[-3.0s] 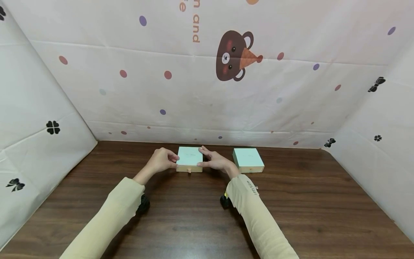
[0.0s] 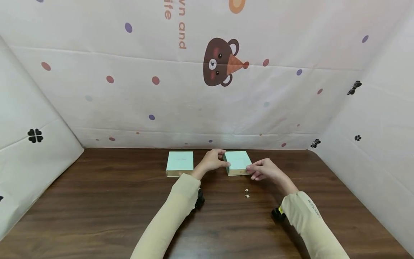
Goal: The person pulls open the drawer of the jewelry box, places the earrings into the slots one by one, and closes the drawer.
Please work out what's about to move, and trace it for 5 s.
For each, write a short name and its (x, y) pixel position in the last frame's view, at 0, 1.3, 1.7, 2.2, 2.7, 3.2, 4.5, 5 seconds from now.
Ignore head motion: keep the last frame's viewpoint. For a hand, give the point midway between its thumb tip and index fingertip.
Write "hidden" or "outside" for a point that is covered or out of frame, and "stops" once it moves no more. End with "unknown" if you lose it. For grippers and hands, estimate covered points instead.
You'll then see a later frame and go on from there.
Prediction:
right hand: (249, 169) (243, 177) (244, 178) (245, 182) (246, 184) (247, 187) (249, 192) (249, 194)

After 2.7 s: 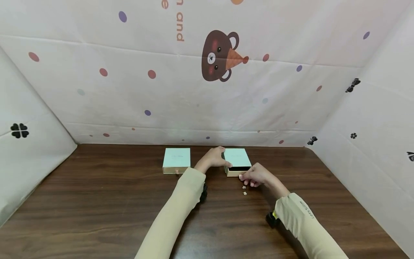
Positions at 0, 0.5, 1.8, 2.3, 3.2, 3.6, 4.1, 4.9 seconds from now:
small white flower earring: (244, 187) (244, 187) (244, 187) (244, 187) (244, 189) (245, 189) (249, 188) (252, 179)
right hand: (244, 182) (244, 184) (246, 190) (247, 191) (247, 192) (248, 193) (251, 192) (256, 183)

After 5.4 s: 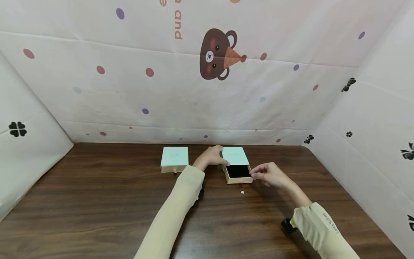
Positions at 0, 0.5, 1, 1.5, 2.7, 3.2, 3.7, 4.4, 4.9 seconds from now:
small white flower earring: (250, 173) (248, 170) (246, 169) (244, 168) (243, 168) stops
right hand: (253, 177) (251, 175) (249, 173) (247, 171) (244, 170) stops

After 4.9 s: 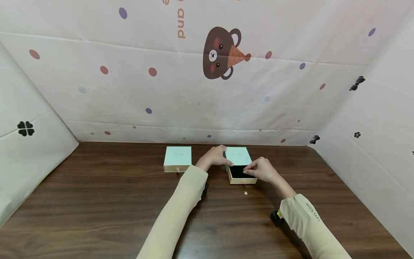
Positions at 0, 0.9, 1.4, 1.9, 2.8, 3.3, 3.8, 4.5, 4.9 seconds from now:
right hand: (246, 173) (248, 171) (251, 173) (252, 178) (250, 190) (248, 195) (247, 197) (250, 192) (251, 188)

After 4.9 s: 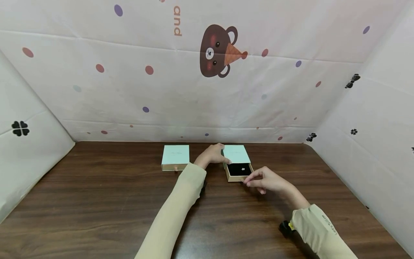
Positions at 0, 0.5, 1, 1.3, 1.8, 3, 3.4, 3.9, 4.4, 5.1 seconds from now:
small white flower earring: (245, 183) (244, 176) (244, 170) (243, 168) (239, 166) (234, 167) stops
right hand: (248, 186) (247, 179) (247, 172) (245, 170) (242, 167) (236, 169) (235, 170) (235, 172) (235, 172) (243, 167)

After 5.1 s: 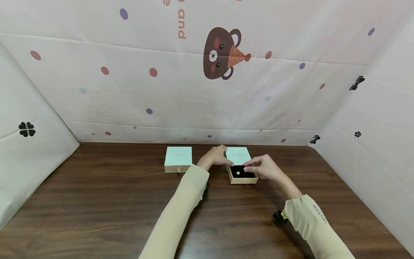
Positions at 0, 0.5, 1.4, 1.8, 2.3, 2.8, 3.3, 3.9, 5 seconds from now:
right hand: (246, 169) (254, 173) (258, 178) (257, 177) (256, 175) (255, 172) (254, 170) (253, 167) (253, 165)

